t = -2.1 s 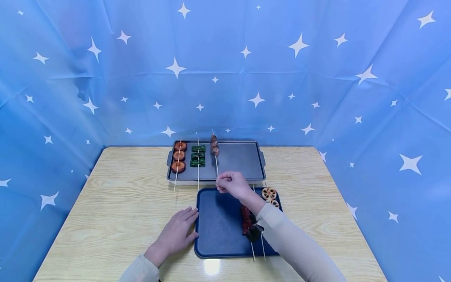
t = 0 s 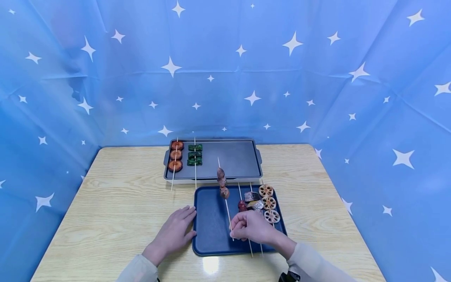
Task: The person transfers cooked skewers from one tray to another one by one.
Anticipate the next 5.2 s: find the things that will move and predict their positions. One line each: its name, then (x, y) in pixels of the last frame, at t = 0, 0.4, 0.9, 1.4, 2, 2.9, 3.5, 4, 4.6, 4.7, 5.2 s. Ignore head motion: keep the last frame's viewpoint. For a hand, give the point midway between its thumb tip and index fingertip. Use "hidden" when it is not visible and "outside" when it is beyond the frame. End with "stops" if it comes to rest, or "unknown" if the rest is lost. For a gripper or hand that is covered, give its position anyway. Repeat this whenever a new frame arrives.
brown meat skewer: (223, 183) (225, 192) (227, 201) (230, 205) stops
right hand: (237, 234) (238, 243) (241, 254) (245, 257) (243, 252) (243, 251) (244, 252) (244, 240) (233, 205) (228, 201) (208, 191)

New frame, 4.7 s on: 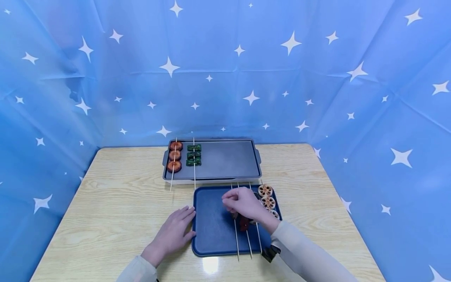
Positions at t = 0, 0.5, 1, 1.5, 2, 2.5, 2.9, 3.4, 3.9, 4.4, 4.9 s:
green pepper skewer: (194, 155) (194, 155) (194, 155) (193, 155) (193, 154) (193, 153) (192, 149) (198, 142) (205, 144) (210, 155) (215, 169)
right hand: (228, 201) (207, 191) (200, 188) (197, 184) (197, 178) (197, 176) (199, 176) (204, 176) (211, 181) (218, 195) (224, 212)

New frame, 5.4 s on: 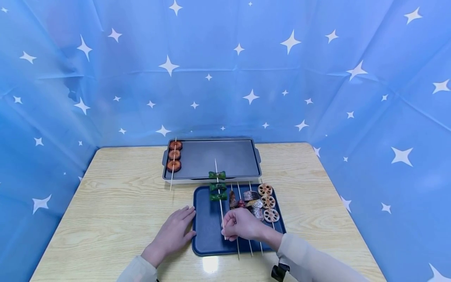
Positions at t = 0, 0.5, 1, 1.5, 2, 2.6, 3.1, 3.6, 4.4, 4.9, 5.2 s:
green pepper skewer: (218, 186) (215, 200) (217, 209) (221, 208) stops
right hand: (229, 232) (230, 248) (234, 258) (233, 253) (230, 251) (230, 250) (232, 248) (247, 215) (283, 196) stops

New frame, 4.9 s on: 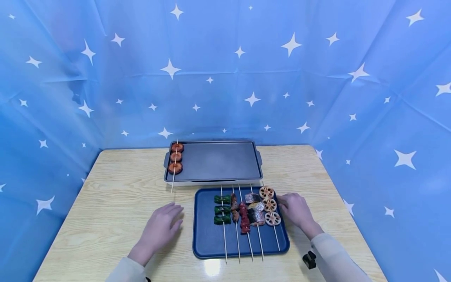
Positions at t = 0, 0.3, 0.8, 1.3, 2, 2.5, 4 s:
orange-brown round slice skewer: (176, 157) (176, 157) (176, 157) (176, 157) (176, 157) (176, 157) (190, 155)
left hand: (187, 214) (172, 198) (177, 189) (179, 186) (182, 184) (181, 183) (195, 194)

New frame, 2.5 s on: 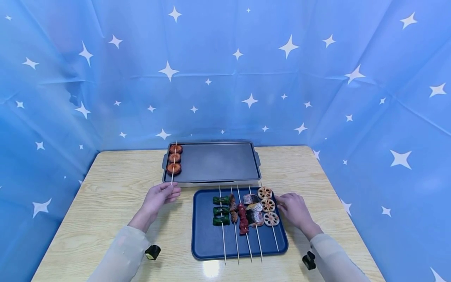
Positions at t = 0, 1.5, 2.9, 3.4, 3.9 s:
orange-brown round slice skewer: (175, 158) (188, 156) (200, 207) (198, 209) hidden
left hand: (180, 184) (193, 195) (185, 247) (190, 248) unknown

